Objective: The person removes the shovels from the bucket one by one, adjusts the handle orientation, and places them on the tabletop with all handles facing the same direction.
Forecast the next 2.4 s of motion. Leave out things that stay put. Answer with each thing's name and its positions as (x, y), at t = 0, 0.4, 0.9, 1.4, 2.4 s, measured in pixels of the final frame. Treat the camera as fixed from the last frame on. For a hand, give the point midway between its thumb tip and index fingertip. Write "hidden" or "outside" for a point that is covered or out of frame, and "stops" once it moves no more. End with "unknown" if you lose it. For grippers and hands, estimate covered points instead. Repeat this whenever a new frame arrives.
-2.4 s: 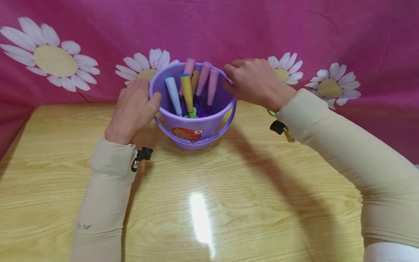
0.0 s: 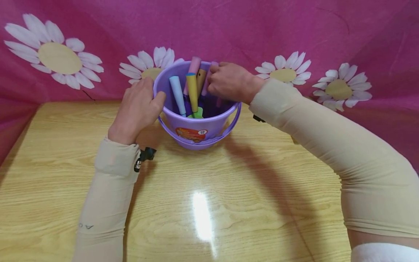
right hand: (217, 99) (218, 102) (219, 100) (217, 99) (233, 86)

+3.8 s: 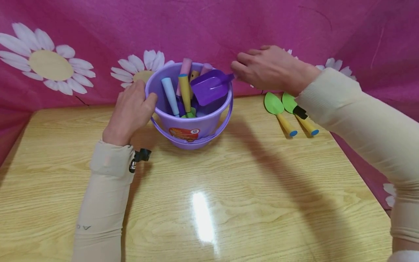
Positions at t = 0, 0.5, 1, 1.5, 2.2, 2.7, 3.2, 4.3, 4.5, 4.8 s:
purple toy shovel with pink handle: (219, 83) (229, 77) (241, 76) (249, 87) (255, 99) (253, 105) (253, 107) (254, 110) stops
right hand: (240, 77) (250, 80) (258, 86) (262, 98) (263, 112) (259, 117) (259, 117) (261, 119) (260, 120) (260, 123)

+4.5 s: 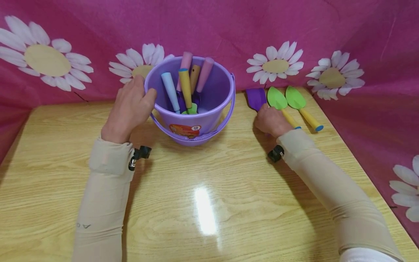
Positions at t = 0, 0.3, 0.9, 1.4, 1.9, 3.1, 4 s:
purple toy shovel with pink handle: (259, 105) (258, 106) (258, 118) stops
right hand: (263, 116) (263, 119) (267, 118) (263, 101) (248, 78) (209, 80) (186, 79)

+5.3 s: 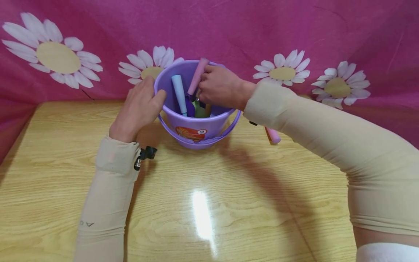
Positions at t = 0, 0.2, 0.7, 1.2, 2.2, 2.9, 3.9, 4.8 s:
green toy trowel with yellow handle: (202, 108) (202, 109) (201, 113) (203, 110) (211, 86) (227, 78) (253, 71) (263, 90)
right hand: (208, 96) (209, 100) (211, 106) (212, 97) (232, 74) (248, 80) (269, 85) (273, 106)

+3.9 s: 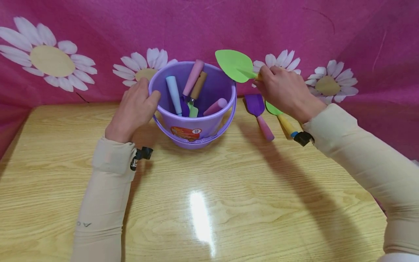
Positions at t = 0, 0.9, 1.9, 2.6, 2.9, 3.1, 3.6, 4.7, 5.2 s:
green toy trowel with yellow handle: (245, 71) (256, 90) (244, 104) (240, 110) (240, 110) (240, 111) (239, 112) (242, 121) (242, 121)
right hand: (261, 84) (266, 105) (248, 118) (245, 123) (245, 122) (244, 123) (244, 122) (243, 124) (243, 99)

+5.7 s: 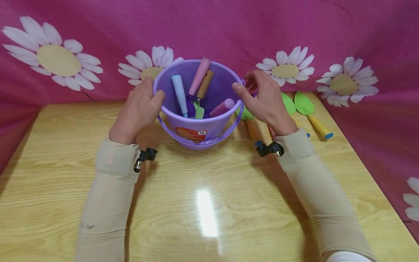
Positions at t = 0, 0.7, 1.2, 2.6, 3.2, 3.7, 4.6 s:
left hand: (164, 94) (164, 94) (163, 94) (162, 95) (160, 90) (170, 83) (191, 92)

